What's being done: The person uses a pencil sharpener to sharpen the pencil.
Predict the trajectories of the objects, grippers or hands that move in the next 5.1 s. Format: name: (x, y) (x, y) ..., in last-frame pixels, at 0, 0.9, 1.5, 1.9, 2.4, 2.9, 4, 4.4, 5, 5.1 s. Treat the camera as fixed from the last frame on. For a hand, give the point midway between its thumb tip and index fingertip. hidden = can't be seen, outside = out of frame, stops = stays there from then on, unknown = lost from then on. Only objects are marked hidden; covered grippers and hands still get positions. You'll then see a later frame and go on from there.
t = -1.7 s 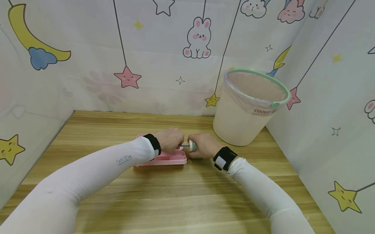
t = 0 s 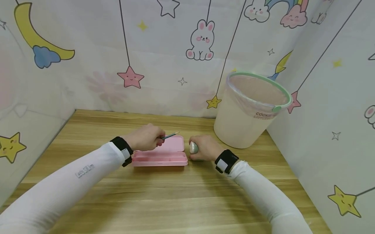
green hand-crank pencil sharpener: (195, 148) (195, 147) (195, 147) (198, 147) (201, 146) (201, 146) (197, 147) (196, 148) (196, 144) (196, 140)
dark teal pencil: (166, 137) (161, 142) (158, 150) (157, 152) (157, 156) (158, 151) hidden hidden hidden hidden
pink pencil case: (161, 152) (161, 152) (161, 152) (160, 151) (159, 150) (157, 144) stops
left hand: (159, 143) (154, 147) (152, 152) (150, 154) (149, 156) (151, 152) (163, 145) (171, 145) (175, 148) (176, 147)
right hand: (186, 150) (186, 148) (186, 148) (177, 155) (175, 167) (173, 161) (181, 145) (188, 148) (188, 143) (188, 139)

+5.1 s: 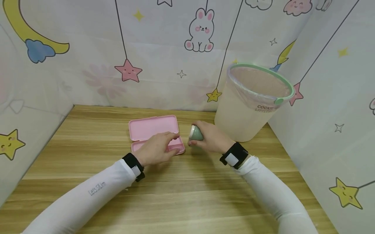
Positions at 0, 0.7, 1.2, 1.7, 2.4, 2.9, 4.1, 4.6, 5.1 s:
green hand-crank pencil sharpener: (196, 134) (194, 119) (191, 118) (188, 120) (182, 111) (174, 109) (173, 114) (175, 117) (175, 117)
left hand: (176, 142) (184, 127) (185, 124) (182, 123) (180, 115) (170, 106) (175, 112) stops
right hand: (188, 133) (185, 118) (185, 110) (182, 111) (186, 106) (179, 117) (177, 122) stops

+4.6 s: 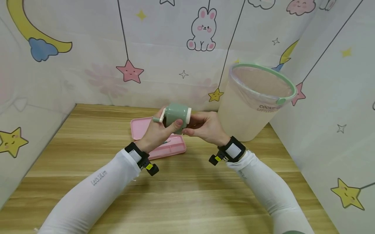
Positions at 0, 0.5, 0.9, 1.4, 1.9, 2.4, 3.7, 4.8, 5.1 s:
green hand-crank pencil sharpener: (177, 116) (177, 116) (177, 116) (174, 115) (171, 114) (171, 113) (167, 113) (171, 116) (172, 117)
clear plastic shavings drawer: hidden hidden hidden (184, 128) (186, 127) (188, 123) (226, 81) (261, 70) (261, 74)
left hand: (178, 113) (178, 113) (178, 113) (176, 112) (174, 112) (172, 111) (169, 112) (172, 115) (173, 116)
right hand: (180, 125) (180, 124) (180, 124) (182, 124) (186, 124) (190, 124) (226, 85) (259, 73) (258, 76)

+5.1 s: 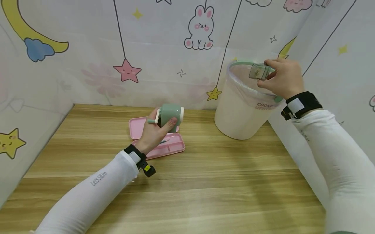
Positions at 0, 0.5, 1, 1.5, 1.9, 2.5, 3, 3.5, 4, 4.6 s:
clear plastic shavings drawer: (259, 72) (261, 75) (263, 76) hidden hidden hidden hidden (263, 68) (253, 67) (234, 81)
right hand: (256, 74) (258, 76) (261, 76) (255, 75) (256, 75) (256, 73) (258, 75) (261, 73) (253, 71) (232, 85)

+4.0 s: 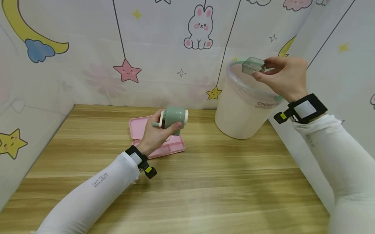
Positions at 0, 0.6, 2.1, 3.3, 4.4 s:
green hand-crank pencil sharpener: (175, 118) (174, 117) (173, 118) (184, 123) (189, 127)
clear plastic shavings drawer: (253, 66) (233, 81) (190, 126) hidden hidden
left hand: (175, 118) (175, 117) (175, 117) (185, 124) (187, 127)
right hand: (253, 71) (232, 84) (192, 127) (186, 132) (191, 135)

